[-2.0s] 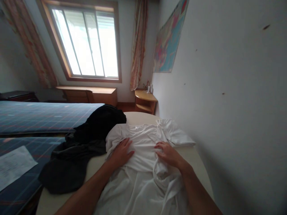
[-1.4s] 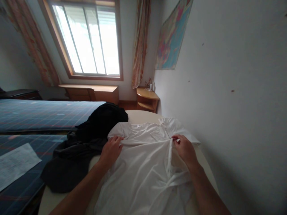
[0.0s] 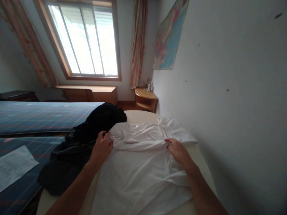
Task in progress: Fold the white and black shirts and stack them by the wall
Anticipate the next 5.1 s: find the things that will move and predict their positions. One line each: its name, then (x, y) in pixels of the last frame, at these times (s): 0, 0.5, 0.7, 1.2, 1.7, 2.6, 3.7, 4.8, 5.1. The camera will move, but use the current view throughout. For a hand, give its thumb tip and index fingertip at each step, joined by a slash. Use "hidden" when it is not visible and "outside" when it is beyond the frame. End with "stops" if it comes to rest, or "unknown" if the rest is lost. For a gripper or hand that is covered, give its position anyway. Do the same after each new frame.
white short-sleeved T-shirt: (140, 164) (137, 156) (137, 152) (139, 151) (140, 152) (138, 156) (140, 176) (140, 174) (142, 178)
left hand: (110, 140)/(110, 134) (105, 135)/(106, 130) (111, 138)/(111, 129) (135, 171)/(138, 163) (141, 184)/(146, 176) (139, 178)/(142, 157) (128, 189)/(136, 169) (134, 177)/(139, 163) (138, 199)/(139, 176)
right hand: (168, 145)/(164, 140) (169, 144)/(165, 128) (167, 143)/(163, 131) (155, 164)/(151, 160) (159, 162)/(164, 169) (150, 162)/(145, 150) (174, 154)/(176, 152) (147, 159)/(150, 146) (148, 175)/(154, 160)

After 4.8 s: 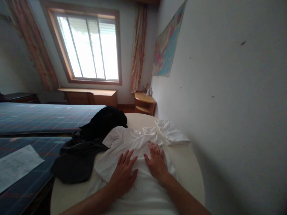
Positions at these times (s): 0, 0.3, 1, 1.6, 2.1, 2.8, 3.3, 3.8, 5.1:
white short-sleeved T-shirt: (139, 167) (141, 171) (137, 180) (139, 177) (141, 174) stops
left hand: (134, 169)/(138, 157) (137, 187)/(138, 169) (128, 165)/(125, 152) (136, 149)/(135, 139) (141, 152)/(143, 143) (143, 154)/(148, 146) (145, 155)/(148, 155) (144, 157)/(152, 155) (141, 152)/(144, 144)
right hand: (145, 154)/(148, 144) (146, 168)/(151, 156) (143, 164)/(147, 154) (146, 147)/(147, 138) (150, 149)/(153, 145) (160, 139)/(157, 137) (168, 138)/(166, 136) (167, 141)/(164, 140) (152, 155)/(152, 154)

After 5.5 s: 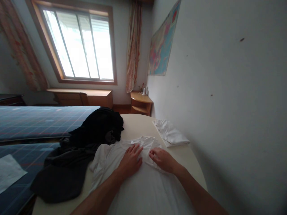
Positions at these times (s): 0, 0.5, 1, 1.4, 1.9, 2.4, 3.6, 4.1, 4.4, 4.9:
left hand: (140, 159)/(144, 148) (140, 160)/(145, 150) (143, 163)/(149, 151) (143, 163)/(150, 153) (141, 161)/(146, 155) (142, 163)/(150, 159) (141, 159)/(148, 156) (143, 159)/(151, 153) (140, 160)/(151, 158) (142, 157)/(143, 157)
right hand: (150, 154)/(151, 157) (156, 137)/(155, 137) (155, 142)/(153, 138) (150, 148)/(151, 141) (152, 150)/(149, 150) (150, 153)/(150, 143) (157, 157)/(153, 150) (153, 179)/(148, 165) (158, 177)/(157, 177) (153, 155)/(150, 153)

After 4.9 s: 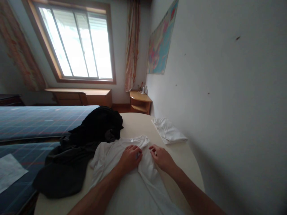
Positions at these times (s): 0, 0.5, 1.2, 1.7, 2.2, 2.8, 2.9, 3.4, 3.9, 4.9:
white short-sleeved T-shirt: (134, 180) (132, 179) (132, 178) (133, 179) (134, 178) (134, 173) (133, 169) (133, 157) (136, 161) (139, 169)
left hand: (141, 154)/(142, 154) (138, 153)/(141, 148) (138, 154)/(140, 148) (135, 153)/(140, 148) (112, 145)/(113, 142) (112, 130)/(112, 131) (113, 125)/(113, 126) (116, 119)/(117, 119) (141, 153)/(138, 143) (139, 153)/(137, 144)
right hand: (152, 152)/(149, 150) (143, 135)/(143, 135) (141, 139)/(138, 134) (138, 148)/(137, 140) (145, 144)/(146, 137) (141, 144)/(145, 137) (141, 140)/(145, 134) (138, 130)/(142, 125) (142, 128)/(143, 130) (163, 185)/(157, 166)

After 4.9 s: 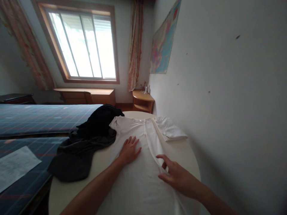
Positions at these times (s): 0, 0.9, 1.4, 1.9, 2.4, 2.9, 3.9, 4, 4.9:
white short-sleeved T-shirt: (140, 161) (140, 161) (139, 154) (139, 149) (141, 150) (140, 154) (139, 154) (139, 155) (142, 161)
left hand: (140, 148)/(139, 140) (140, 150)/(140, 142) (140, 145)/(141, 137) (140, 136)/(141, 130) (148, 156)/(153, 150) (156, 170)/(158, 168) (162, 203)/(165, 202) (166, 211)/(168, 209) (159, 202)/(168, 188)
right hand: (161, 175)/(156, 159) (152, 147)/(148, 141) (142, 133)/(145, 128) (142, 126)/(145, 123) (153, 143)/(155, 149) (173, 176)/(172, 171) (155, 158)/(151, 149) (153, 162)/(150, 151) (152, 151)/(154, 152)

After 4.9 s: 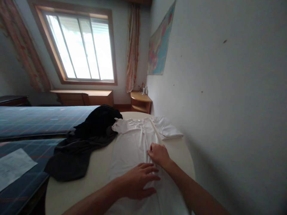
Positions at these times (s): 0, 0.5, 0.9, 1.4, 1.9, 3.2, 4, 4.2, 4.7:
white short-sleeved T-shirt: (139, 159) (138, 158) (136, 157) (135, 157) (135, 156) (133, 151) stops
left hand: (155, 196)/(164, 182) (150, 194)/(156, 172) (143, 177)/(150, 165) (127, 143)/(129, 136) (113, 124)/(114, 120) (118, 129)/(119, 122) (121, 134)/(128, 126) (120, 134)/(123, 124) (118, 134)/(122, 132)
right hand: (149, 149)/(151, 150) (147, 143)/(146, 141) (144, 147)/(146, 140) (141, 136)/(144, 133) (142, 137)/(145, 132) (129, 127)/(128, 123) (125, 121)/(125, 124) (130, 122)/(130, 120) (133, 127)/(133, 124)

